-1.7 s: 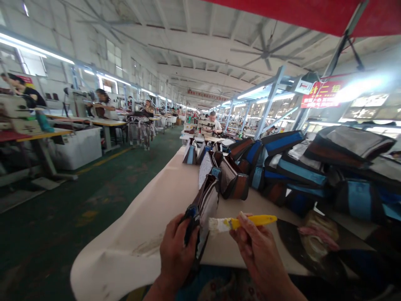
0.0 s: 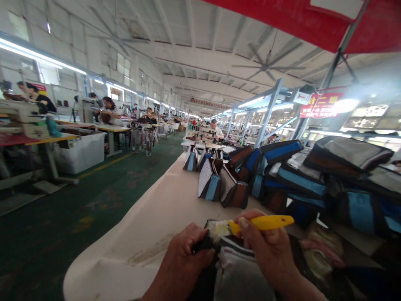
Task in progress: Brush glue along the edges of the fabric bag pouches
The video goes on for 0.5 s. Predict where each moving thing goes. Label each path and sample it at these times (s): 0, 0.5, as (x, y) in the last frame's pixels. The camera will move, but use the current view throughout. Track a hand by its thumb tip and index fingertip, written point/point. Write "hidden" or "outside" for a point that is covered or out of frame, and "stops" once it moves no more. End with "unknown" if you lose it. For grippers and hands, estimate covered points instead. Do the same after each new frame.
yellow-handled glue brush: (252, 224) (264, 223)
dark fabric pouch with gray lining: (236, 269) (242, 276)
left hand: (214, 251)/(217, 254) (218, 257)/(220, 262)

